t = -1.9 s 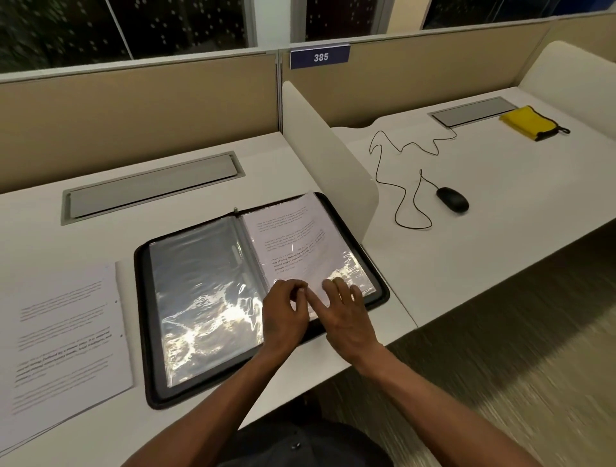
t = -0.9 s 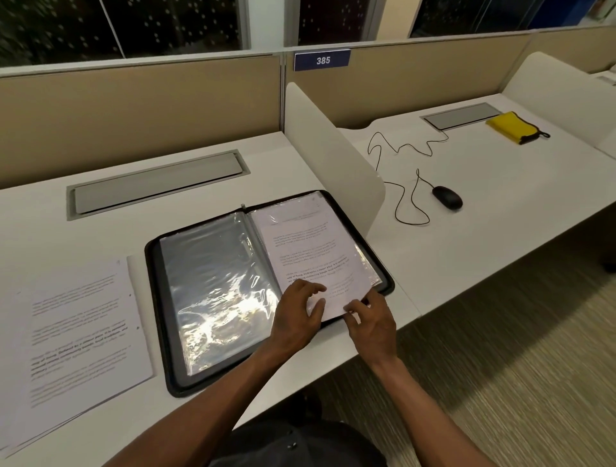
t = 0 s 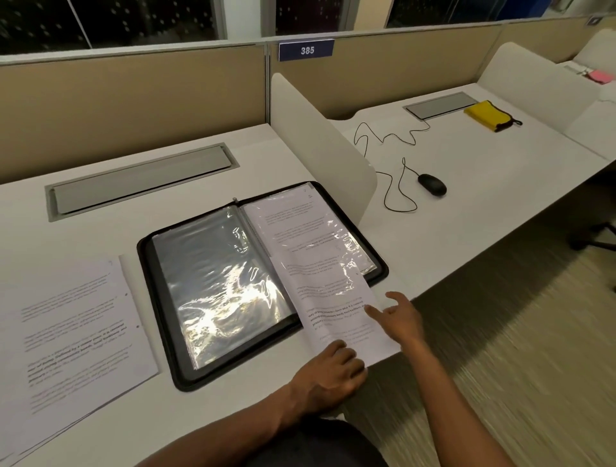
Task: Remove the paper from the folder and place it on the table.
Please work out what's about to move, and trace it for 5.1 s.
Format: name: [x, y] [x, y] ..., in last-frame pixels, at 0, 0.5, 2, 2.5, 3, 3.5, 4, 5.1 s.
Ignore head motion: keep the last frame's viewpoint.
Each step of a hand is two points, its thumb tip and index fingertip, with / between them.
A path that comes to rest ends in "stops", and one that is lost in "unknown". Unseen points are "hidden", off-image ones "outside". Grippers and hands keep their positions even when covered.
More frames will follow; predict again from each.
printed paper sheet: [332, 303] [349, 334] [96, 341] [72, 351] stops
left hand: [343, 391]/[360, 369] [328, 345]/[317, 321] [32, 383]/[22, 360] [34, 386]/[23, 375] [156, 345]/[145, 331] [243, 258]/[220, 246] [200, 305]/[178, 285] [327, 274]/[324, 265]
right hand: [366, 308]/[386, 296] [393, 348]/[393, 335] [146, 338]/[153, 321] [164, 333]/[170, 319] [313, 284]/[327, 266] [239, 337]/[240, 302] [339, 271]/[354, 255] [343, 256]/[362, 235]

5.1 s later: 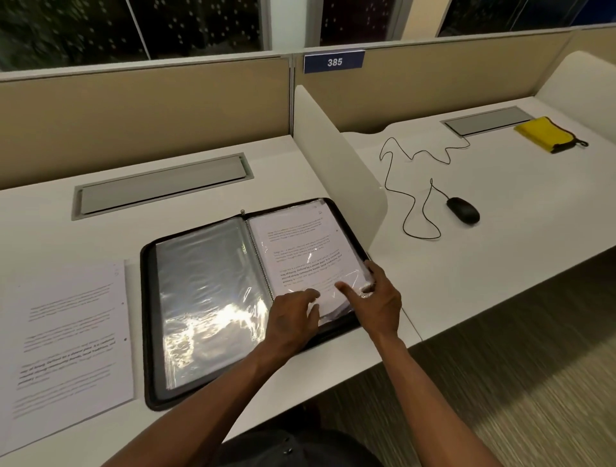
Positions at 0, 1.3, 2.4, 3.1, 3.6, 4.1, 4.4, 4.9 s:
printed paper sheet: [306, 258] [317, 319] [369, 432] [128, 353] [83, 350] [66, 352] stops
left hand: [318, 305]/[317, 293] [290, 352]/[275, 329] [296, 446]/[300, 408] [54, 377]/[32, 348] [15, 388]/outside [120, 369]/[103, 344] [197, 332]/[186, 308] [205, 300]/[177, 274]
right hand: [336, 287]/[363, 265] [366, 382]/[378, 362] outside [165, 406]/[172, 378] [116, 397]/[130, 370] [316, 299]/[338, 281] [300, 295]/[320, 278] [229, 331]/[227, 309]

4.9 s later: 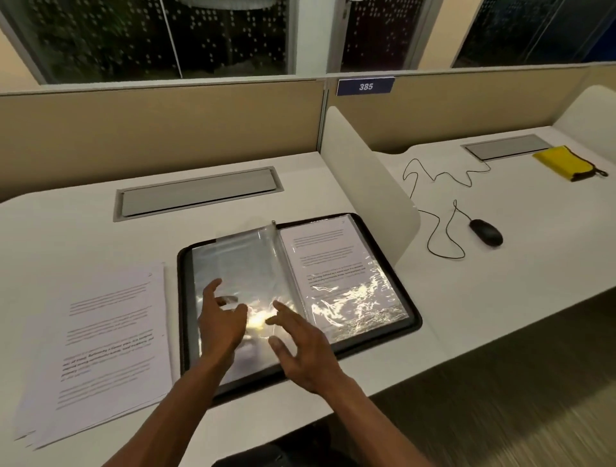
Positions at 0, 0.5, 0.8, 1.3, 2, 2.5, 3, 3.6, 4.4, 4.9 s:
printed paper sheet: [339, 275] [339, 275] [337, 272] [340, 268] [335, 270] [349, 295] [371, 353] [421, 413] [301, 329] [170, 336]
left hand: [246, 305]/[221, 278] [215, 334]/[208, 300] [305, 315]/[304, 296] [360, 313]/[357, 296] [353, 315]/[355, 300] [352, 349]/[346, 321] [344, 353]/[325, 342] [392, 385]/[395, 389] [279, 346]/[274, 314] [125, 351]/[102, 324]
right hand: [272, 336]/[269, 314] [363, 312]/[383, 293] [373, 297]/[395, 276] [375, 290]/[403, 268] [366, 294]/[386, 281] [381, 337]/[395, 325] [416, 404]/[425, 383] outside/[482, 439] [348, 414]/[362, 387] [230, 362]/[232, 351]

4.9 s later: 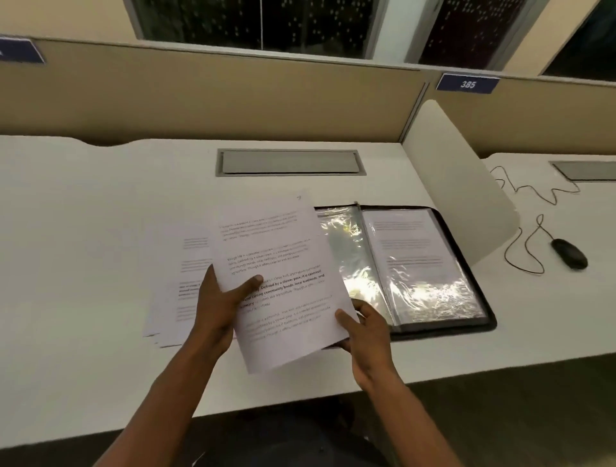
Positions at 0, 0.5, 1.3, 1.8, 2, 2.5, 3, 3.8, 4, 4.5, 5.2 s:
printed paper sheet: [279, 281] [226, 280] [219, 283] stops
printed paper sheet: [420, 264] [420, 264] [420, 264] [420, 264] [420, 264] [420, 264] [423, 259] [424, 256] [428, 261] [442, 299] [452, 331]
left hand: [257, 282]/[235, 257] [188, 305]/[176, 276] [321, 296]/[312, 267] [392, 260]/[361, 237] [352, 270]/[332, 242] [316, 286]/[302, 257] [450, 311]/[438, 281] [439, 299]/[440, 290] [438, 304]/[438, 291] [450, 329]/[444, 308] [440, 351]/[421, 328]
right hand: [333, 313]/[335, 304] [261, 307]/[266, 299] [420, 305]/[434, 293] [357, 321]/[357, 291] [406, 297]/[401, 290] [433, 304]/[453, 283] [462, 289]/[470, 272] [457, 287]/[470, 279] [462, 299]/[475, 282] [486, 347]/[500, 330] [497, 370]/[502, 366]

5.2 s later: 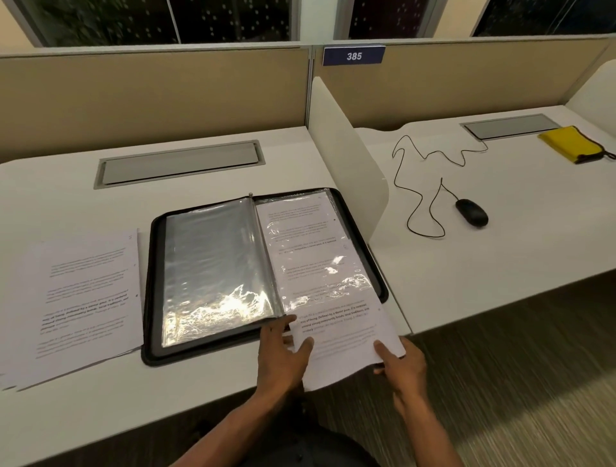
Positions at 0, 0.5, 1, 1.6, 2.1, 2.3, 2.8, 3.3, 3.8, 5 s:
printed paper sheet: [332, 313] [349, 350] [349, 375] [166, 280] [95, 298] [92, 302] [83, 306] stops
left hand: [310, 337]/[293, 316] [305, 349]/[302, 332] [286, 350]/[291, 329] [87, 311]/[89, 281] [36, 336]/[30, 310] [35, 342]/[28, 321] [67, 339]/[52, 322] [207, 309]/[203, 289] [245, 259]/[232, 244] [340, 290]/[332, 265]
right hand: [376, 345]/[379, 341] [396, 401]/[411, 358] [413, 462]/[390, 419] [191, 323]/[180, 297] [118, 329]/[117, 306] [122, 332]/[127, 310] [248, 291]/[270, 274] [300, 284]/[320, 270] [222, 330]/[219, 306] [356, 263]/[368, 253]

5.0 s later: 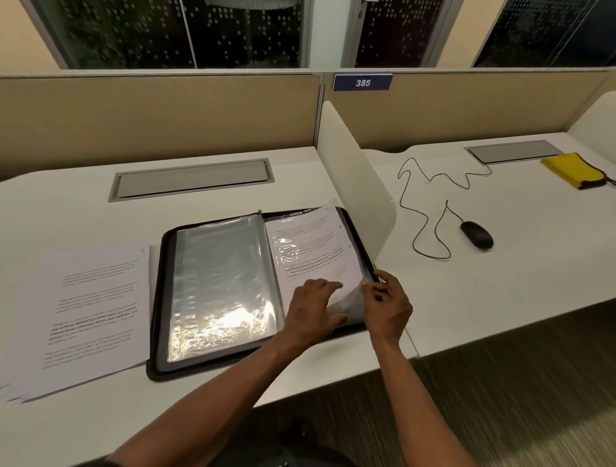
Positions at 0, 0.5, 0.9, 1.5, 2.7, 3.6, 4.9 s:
printed paper sheet: [312, 258] [316, 259] [313, 259] [314, 258] [314, 262] [321, 286] [372, 340]
left hand: [348, 309]/[341, 284] [339, 301]/[343, 299] [331, 294]/[334, 293] [338, 299]/[340, 297] [335, 297]/[336, 294] [332, 310]/[334, 301] [298, 352]/[302, 329]
right hand: [364, 282]/[377, 273] [343, 301]/[379, 274] [336, 298]/[375, 268] [350, 296]/[349, 296] [355, 295]/[360, 288] [358, 324]/[373, 309] [433, 398]/[441, 388]

